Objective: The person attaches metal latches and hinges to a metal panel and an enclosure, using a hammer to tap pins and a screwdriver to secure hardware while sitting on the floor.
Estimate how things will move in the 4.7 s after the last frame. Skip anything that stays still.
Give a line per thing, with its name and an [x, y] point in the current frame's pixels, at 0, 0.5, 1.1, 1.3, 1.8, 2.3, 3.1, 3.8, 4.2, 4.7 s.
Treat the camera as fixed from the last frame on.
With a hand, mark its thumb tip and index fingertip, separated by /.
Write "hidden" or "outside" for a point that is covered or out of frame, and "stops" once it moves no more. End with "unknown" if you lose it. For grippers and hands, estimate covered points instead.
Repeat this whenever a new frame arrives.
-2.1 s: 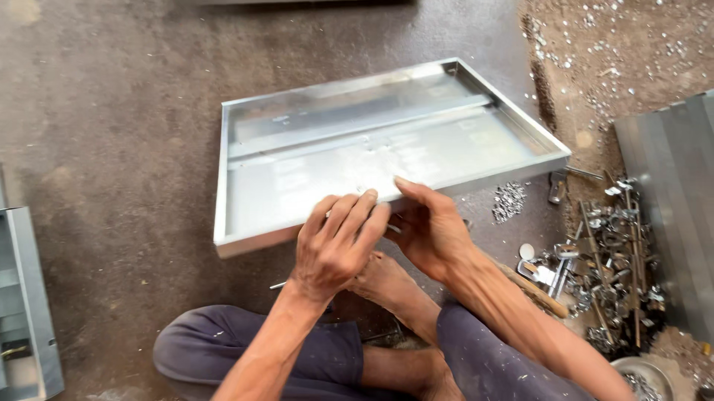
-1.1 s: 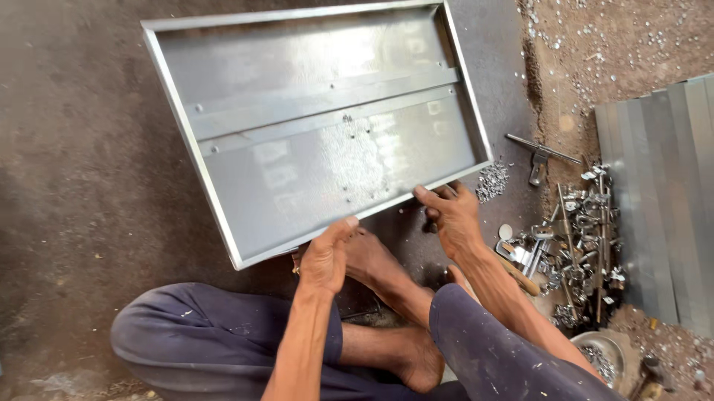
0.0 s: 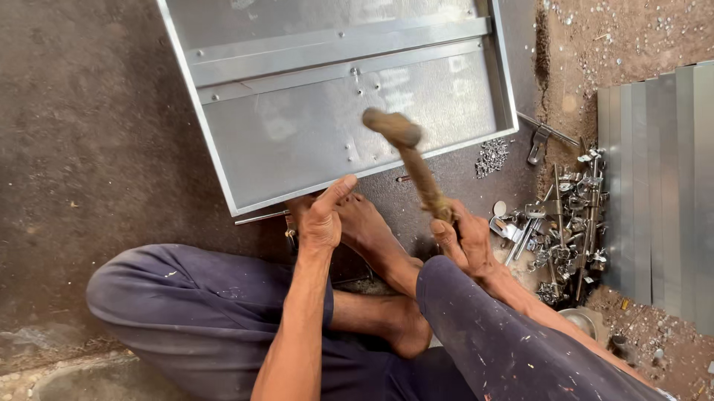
galvanized metal door panel with rim: [346, 84] [349, 77] [345, 80] [355, 74] [354, 43] [364, 67] [348, 53] [356, 50] [360, 63] [276, 22]
wooden-handled hammer: [417, 169] [411, 176] [468, 194] [469, 174] [477, 178] [477, 178] [448, 182] [581, 237] [470, 189] [510, 182]
rectangular iron anvil block: hidden hidden hidden hidden hidden [375, 159] [342, 172] stops
left hand: [352, 182]/[321, 158] [350, 182]/[321, 159] [345, 171]/[341, 166] [349, 149]/[345, 148] [311, 91]/[313, 92] [307, 161]/[308, 155] [282, 133]/[251, 136] [288, 136]/[255, 136] [278, 137]/[233, 122] outside
right hand: [431, 218]/[430, 210] [437, 213]/[438, 207] [480, 226]/[487, 221] [466, 193]/[481, 173] [326, 168]/[330, 142] [370, 157]/[367, 128] [465, 232]/[464, 215] [428, 216]/[426, 209] [479, 226]/[489, 232] [416, 212]/[417, 191]

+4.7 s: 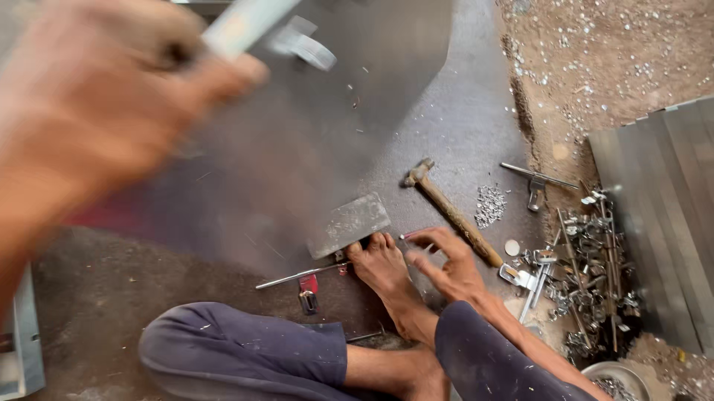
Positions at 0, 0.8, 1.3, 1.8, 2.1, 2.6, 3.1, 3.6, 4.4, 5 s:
galvanized metal door panel with rim: [268, 123] [338, 144] [334, 166] stops
steel sliding bolt latch with hasp: [307, 282] [255, 289] [242, 253] [253, 208] [336, 185] [325, 167] [315, 168] [309, 170] stops
left hand: [238, 99]/[207, 105] [302, 275]/[308, 267] [247, 253]/[246, 238] [256, 205]/[253, 194] [390, 180]/[390, 173] [363, 154]/[368, 151] [326, 173]/[321, 165] [327, 171]/[320, 162] [324, 169]/[326, 160] [314, 169]/[308, 153]
right hand: [410, 260]/[410, 240] [437, 210]/[420, 218] [512, 178]/[514, 173] [517, 192]/[518, 181] [507, 185]/[510, 180] [487, 156]/[490, 154] [337, 148]/[338, 147] [329, 145]/[326, 145] [339, 168]/[345, 152] [336, 169]/[339, 148]

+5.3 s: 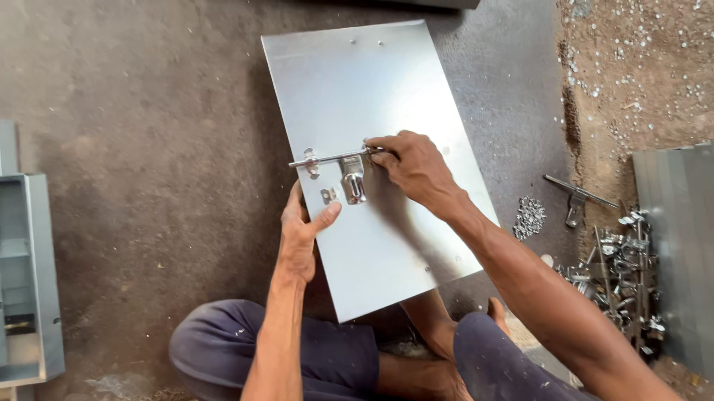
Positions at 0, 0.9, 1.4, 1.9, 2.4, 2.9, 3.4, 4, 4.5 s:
galvanized metal door panel with rim: [382, 165] [403, 179] [394, 171] [348, 129] [329, 116] [328, 155] [330, 161] hidden hidden
wooden-handled hammer: [518, 240] [518, 240] [518, 240] [518, 240] [518, 240] [508, 221] [492, 233] [455, 181] [442, 197]
steel sliding bolt latch with hasp: [350, 165] [439, 243] [442, 226] [394, 168] [354, 169] [386, 247] [396, 248] hidden hidden
left hand: [338, 203]/[315, 165] [402, 251]/[426, 223] [345, 214]/[364, 205] [318, 161]/[353, 140] [294, 135]/[319, 121] [333, 197]/[353, 189] [345, 196]/[366, 190] unknown
right hand: [376, 153]/[369, 139] [468, 203]/[434, 197] [458, 185]/[412, 177] [399, 232]/[400, 189] [370, 162]/[381, 153] [515, 236]/[532, 222] [526, 294]/[518, 279] [468, 233]/[468, 255] [410, 265]/[403, 260]

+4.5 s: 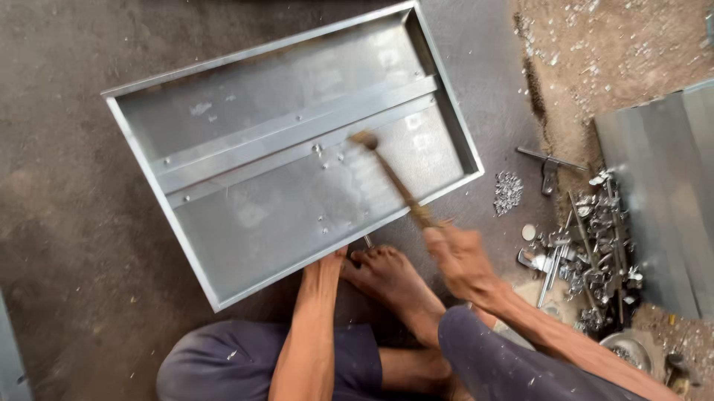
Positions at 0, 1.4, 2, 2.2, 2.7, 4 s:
galvanized metal door panel with rim: hidden [310, 133] [306, 139] [303, 155] [341, 167] hidden
wooden-handled hammer: [399, 186] [460, 101] [450, 105] [416, 143] [394, 167] [495, 261]
steel sliding bolt latch with hasp: hidden [386, 228] [382, 223] [381, 222] [381, 222] [467, 224]
right hand: [380, 256]/[373, 252] [434, 195]/[451, 181] [426, 189]/[450, 171] [439, 203]/[450, 219] [431, 217]/[431, 229] [548, 278]/[608, 259]

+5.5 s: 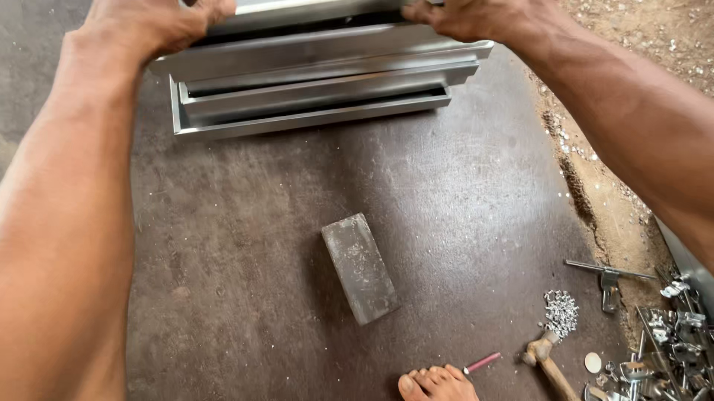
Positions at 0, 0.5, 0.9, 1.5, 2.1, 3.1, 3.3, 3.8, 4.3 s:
galvanized metal door panel with rim: [312, 13] [379, 46] [597, 202] [597, 202] hidden hidden hidden hidden hidden
galvanized metal door panel with rim: outside outside outside outside [391, 280] [407, 281] stops
wooden-handled hammer: [554, 373] [554, 373] [554, 373] [554, 373] [554, 373] [554, 373] [554, 373] [554, 373] [561, 390]
rectangular iron anvil block: [359, 268] [359, 268] [319, 255] [381, 321] outside hidden hidden hidden hidden
small steel bolt guide bracket: hidden hidden hidden hidden hidden hidden hidden [572, 370] [557, 368]
left hand: [233, 22]/[210, 26] [271, 87]/[262, 58] [385, 275]/[339, 247] [359, 358]/[367, 296] [329, 358]/[326, 331] [475, 388]/[466, 375] [588, 359]/[571, 342] [577, 378]/[573, 365] [526, 371]/[532, 364]
right hand: [416, 21]/[419, 9] [449, 69]/[447, 46] outside outside [492, 387]/[485, 367] [635, 318]/[646, 302] [635, 308]/[630, 291] [626, 390]/[633, 390] outside

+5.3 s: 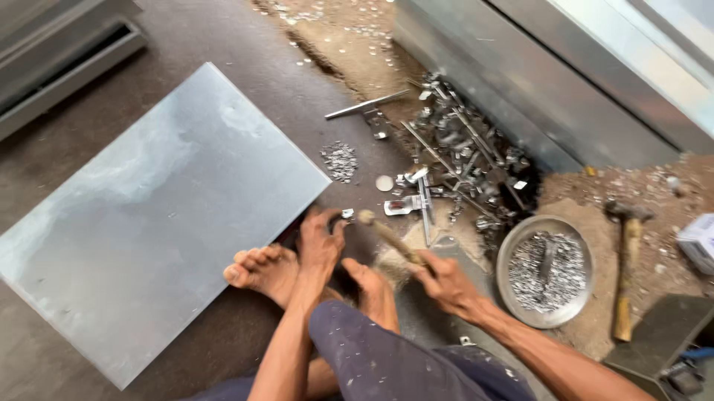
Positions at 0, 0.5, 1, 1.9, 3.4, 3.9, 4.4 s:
wooden-handled hammer: [399, 245] [422, 252] [422, 252] [422, 252] [422, 252] hidden hidden
steel sliding bolt latch with hasp: [415, 203] [416, 207] [421, 197] [305, 193] [311, 308] [288, 247] [265, 232]
small steel bolt guide bracket: [347, 213] [339, 221] [207, 261] [238, 251] [292, 323] [249, 237] [237, 218]
small steel bolt guide bracket: hidden [340, 221] [211, 258] [192, 272] [226, 274] [260, 273] [235, 253]
small steel latch staple: hidden [339, 221] [207, 261] [197, 255] [197, 255] [213, 247] hidden
left hand: [342, 221]/[339, 213] [326, 208]/[349, 201] [219, 255]/[197, 237] [243, 258]/[236, 248] [222, 288]/[223, 273] [217, 251]/[209, 237] [247, 297]/[239, 285]
right hand: [415, 265]/[417, 263] [399, 191]/[384, 179] [409, 214]/[395, 184] [287, 216]/[293, 220] [289, 294]/[317, 294] [278, 244]/[278, 256] [257, 245]/[257, 240]

